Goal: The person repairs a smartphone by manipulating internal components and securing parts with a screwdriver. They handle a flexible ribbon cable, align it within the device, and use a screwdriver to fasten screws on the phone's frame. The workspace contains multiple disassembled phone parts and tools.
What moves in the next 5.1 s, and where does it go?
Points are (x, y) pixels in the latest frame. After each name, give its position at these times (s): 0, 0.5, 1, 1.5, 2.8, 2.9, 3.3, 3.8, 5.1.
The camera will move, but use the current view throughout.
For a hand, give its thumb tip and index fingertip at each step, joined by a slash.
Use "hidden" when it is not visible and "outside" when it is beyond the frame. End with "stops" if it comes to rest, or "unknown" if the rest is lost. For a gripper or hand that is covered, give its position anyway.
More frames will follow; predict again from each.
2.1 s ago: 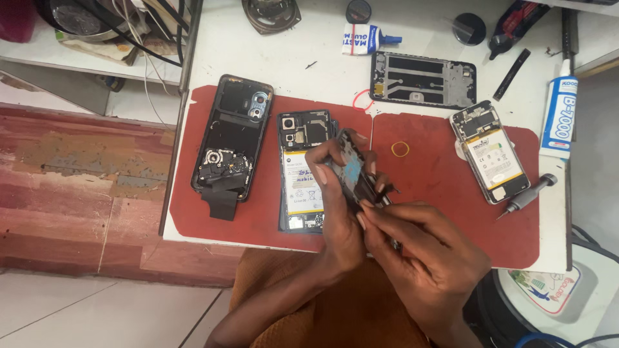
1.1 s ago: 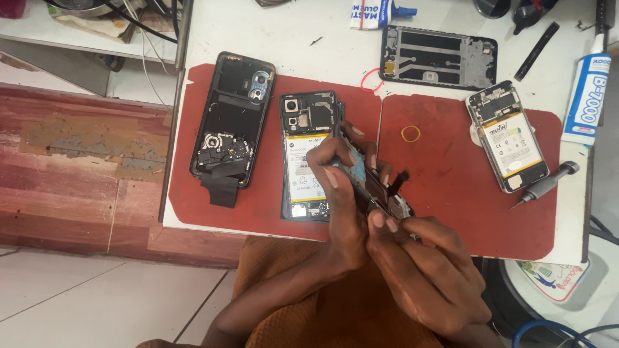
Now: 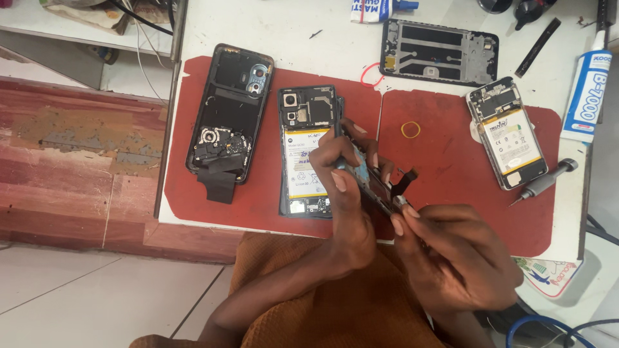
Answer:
left hand: (338, 175)/(356, 156) (335, 174)/(356, 156) (345, 176)/(356, 162) (359, 181)/(357, 157) (355, 182)/(356, 159) (356, 182)/(357, 159) (353, 187)/(357, 160) (354, 185)/(357, 160) (348, 176)/(350, 147)
right hand: (399, 210)/(418, 204) (392, 217)/(410, 210) (394, 211)/(410, 204) (391, 226)/(392, 225) (390, 229)/(401, 229) (393, 227)/(405, 227) (398, 222)/(412, 217) (394, 236)/(400, 230) (410, 217)/(421, 201)

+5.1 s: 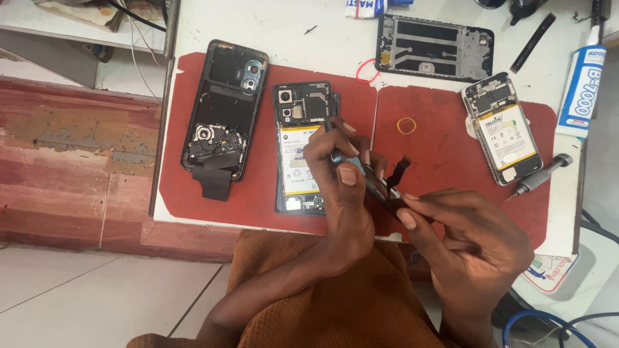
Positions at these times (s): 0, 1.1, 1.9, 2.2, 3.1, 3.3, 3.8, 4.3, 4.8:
left hand: (347, 171)/(349, 142) (346, 169)/(347, 146) (340, 180)/(348, 160) (341, 179)/(347, 158) (343, 181)/(349, 160) (343, 180)/(347, 154) (343, 180)/(348, 155) (340, 155)/(346, 131) (335, 131)/(359, 117)
right hand: (409, 212)/(420, 196) (398, 222)/(409, 212) (395, 218)/(407, 205) (389, 231)/(400, 222) (402, 223)/(412, 207) (398, 222)/(414, 208) (393, 223)/(407, 213) (397, 214)/(410, 200) (397, 196)/(406, 178)

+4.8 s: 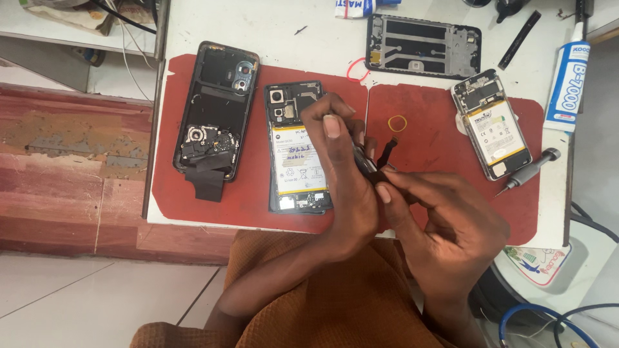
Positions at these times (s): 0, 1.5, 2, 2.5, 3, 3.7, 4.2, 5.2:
phone display frame with blue patch and ribbon cable: (370, 171) (375, 179) (373, 181) (378, 183) (378, 183) (383, 184) (381, 180) (389, 182)
left hand: (327, 123)/(351, 110) (338, 150)/(359, 137) (334, 146)/(354, 137) (348, 164)/(368, 147) (348, 158)/(368, 148) (362, 169)/(376, 156) (353, 163)/(382, 141) (381, 155)/(380, 143)
right hand: (390, 187)/(399, 168) (398, 199)/(396, 184) (385, 207)/(400, 199) (398, 210)/(399, 195) (399, 205)/(408, 192) (400, 214)/(414, 205) (399, 208)/(403, 194) (427, 192)/(441, 189)

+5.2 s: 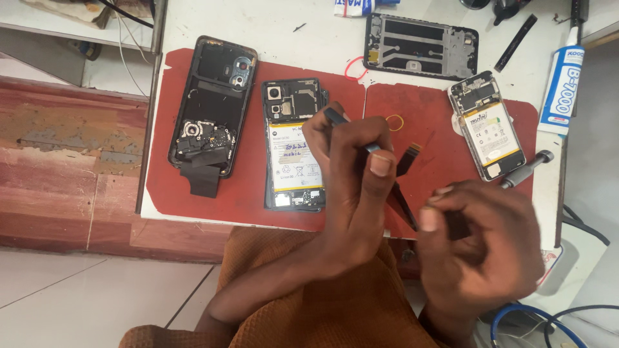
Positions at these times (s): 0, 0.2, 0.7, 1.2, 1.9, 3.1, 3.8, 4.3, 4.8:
phone display frame with blue patch and ribbon cable: (392, 184) (375, 176) (372, 179) (380, 183) (379, 183) (379, 190) (382, 191) (392, 185) (392, 184)
left hand: (384, 156)/(383, 144) (340, 124)/(354, 121) (328, 119)/(352, 114) (357, 138)/(372, 142) (359, 144)/(375, 145) (361, 167)/(372, 163) (363, 162)/(379, 157) (372, 161)/(389, 150) (369, 158)/(384, 144)
right hand: (429, 194)/(443, 191) (440, 171)/(449, 166) (422, 171)/(413, 151) (406, 190)/(419, 177) (399, 191)/(414, 178) (396, 201)/(407, 185) (407, 200)/(418, 187) (402, 189)/(422, 181) (411, 181)/(423, 170)

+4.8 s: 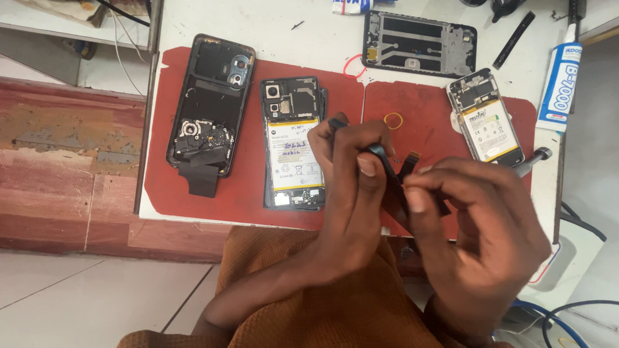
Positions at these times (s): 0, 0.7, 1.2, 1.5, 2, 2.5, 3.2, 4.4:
phone display frame with blue patch and ribbon cable: (393, 185) (381, 185) (375, 190) (379, 189) (389, 190) (389, 190) (363, 183) (356, 186)
left hand: (369, 158)/(385, 143) (365, 153)/(370, 148) (352, 162)/(363, 155) (361, 163)/(372, 155) (374, 164)/(379, 153) (378, 168)/(381, 150) (327, 149)/(350, 146) (314, 178)/(338, 166)
right hand: (412, 182)/(425, 170) (407, 190)/(422, 177) (399, 192)/(406, 174) (405, 187)/(408, 168) (403, 196)/(423, 183) (390, 190)/(414, 192) (395, 193)/(408, 179) (354, 230)/(363, 218)

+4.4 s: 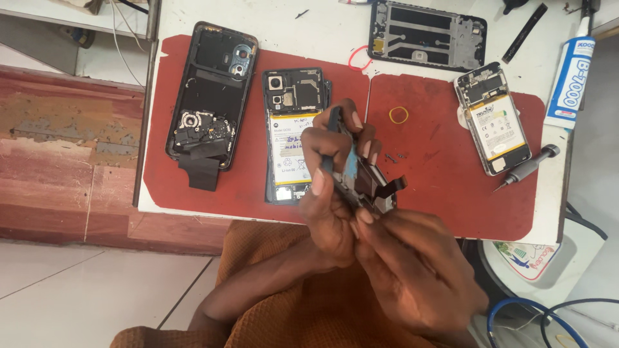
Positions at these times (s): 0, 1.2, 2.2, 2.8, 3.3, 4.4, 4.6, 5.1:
phone display frame with blue patch and ribbon cable: (363, 184) (363, 183) (354, 178) (323, 166) (378, 170) (450, 144) stops
opened Motorola phone with handwritten battery label: (295, 135) (295, 135) (295, 135) (295, 135) (295, 135) (303, 128) (301, 130) (306, 127)
left hand: (320, 175)/(343, 162) (319, 171)/(342, 161) (289, 141)/(313, 133) (247, 105)/(302, 114) (318, 105)/(369, 91) (326, 168)/(303, 94) (317, 166)/(305, 94) (312, 171)/(290, 83)
right hand: (359, 228)/(369, 216) (387, 209)/(388, 196) (482, 182)/(496, 186) (420, 174)/(429, 166) (414, 203)/(425, 161) (480, 157)/(492, 149) (495, 169)/(520, 160) (461, 176)/(467, 171)

